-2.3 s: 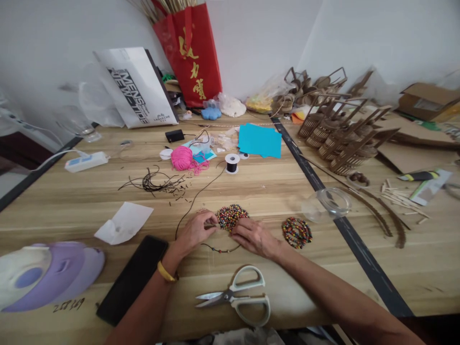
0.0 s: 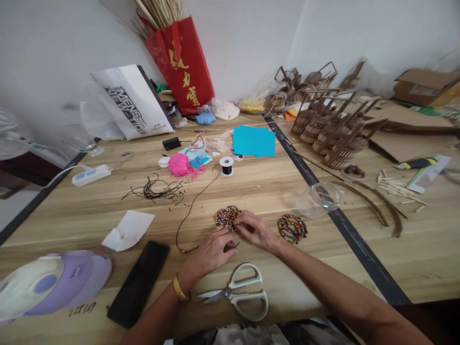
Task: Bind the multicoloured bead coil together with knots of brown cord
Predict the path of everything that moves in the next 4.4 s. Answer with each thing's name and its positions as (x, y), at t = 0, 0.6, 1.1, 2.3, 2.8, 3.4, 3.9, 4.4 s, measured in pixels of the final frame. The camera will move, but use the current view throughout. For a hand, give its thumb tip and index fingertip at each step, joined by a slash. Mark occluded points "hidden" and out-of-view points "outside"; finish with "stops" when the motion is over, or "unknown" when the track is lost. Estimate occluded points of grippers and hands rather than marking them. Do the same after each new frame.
left hand: (234, 249)/(233, 250) (229, 238)/(230, 240) (234, 232)/(229, 231) (233, 232)/(229, 233) stops

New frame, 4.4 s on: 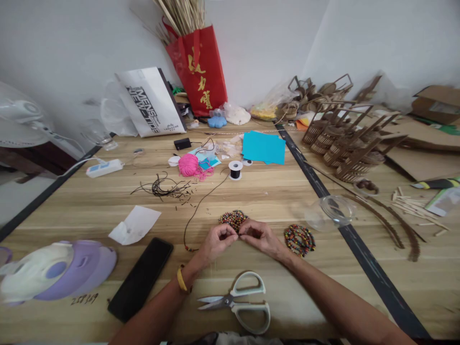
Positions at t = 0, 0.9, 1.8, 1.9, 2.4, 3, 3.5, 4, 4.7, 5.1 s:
right hand: (241, 237)/(240, 236) (241, 237)/(240, 237) (241, 237)/(240, 237) (241, 237)/(240, 237) (241, 238)/(241, 238) (241, 238)/(242, 238) (242, 238)/(241, 240) (244, 236)/(243, 239) (253, 219)/(252, 221) (254, 224)/(251, 224)

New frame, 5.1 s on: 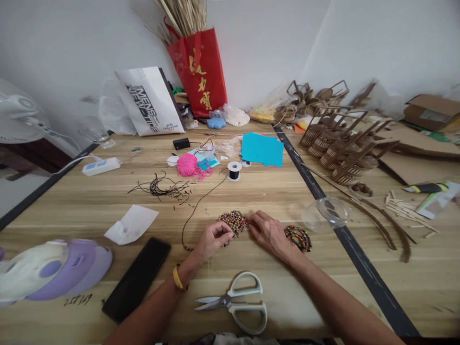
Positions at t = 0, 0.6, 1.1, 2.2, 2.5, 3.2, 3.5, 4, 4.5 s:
right hand: (252, 224)/(249, 224) (247, 232)/(247, 233) (240, 239)/(240, 238) (239, 242)/(240, 240) stops

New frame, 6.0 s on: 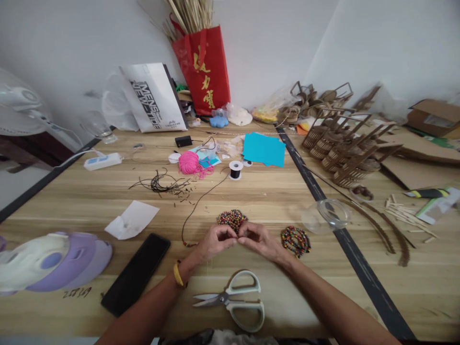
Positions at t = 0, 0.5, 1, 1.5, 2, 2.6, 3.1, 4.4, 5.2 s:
right hand: (239, 241)/(242, 241) (238, 241)/(241, 247) (250, 218)/(245, 217) (249, 219)/(246, 221) (248, 222)/(246, 224) (249, 219)/(247, 219) (252, 217)/(249, 218) (240, 232)/(237, 234) (240, 234)/(237, 235)

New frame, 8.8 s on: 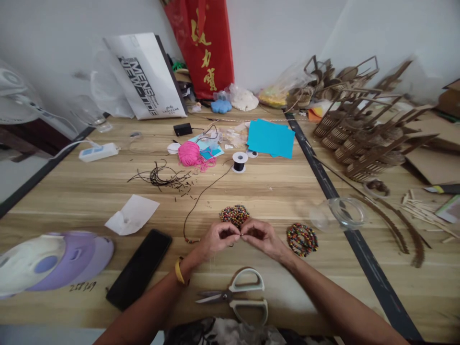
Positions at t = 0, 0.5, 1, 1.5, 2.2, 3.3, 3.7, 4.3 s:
right hand: (243, 237)/(242, 237) (243, 239)/(242, 239) (243, 240)/(244, 238) (244, 237)/(245, 240) (245, 239)/(246, 242) (259, 216)/(254, 214) (252, 218)/(248, 219) (249, 217)/(247, 219)

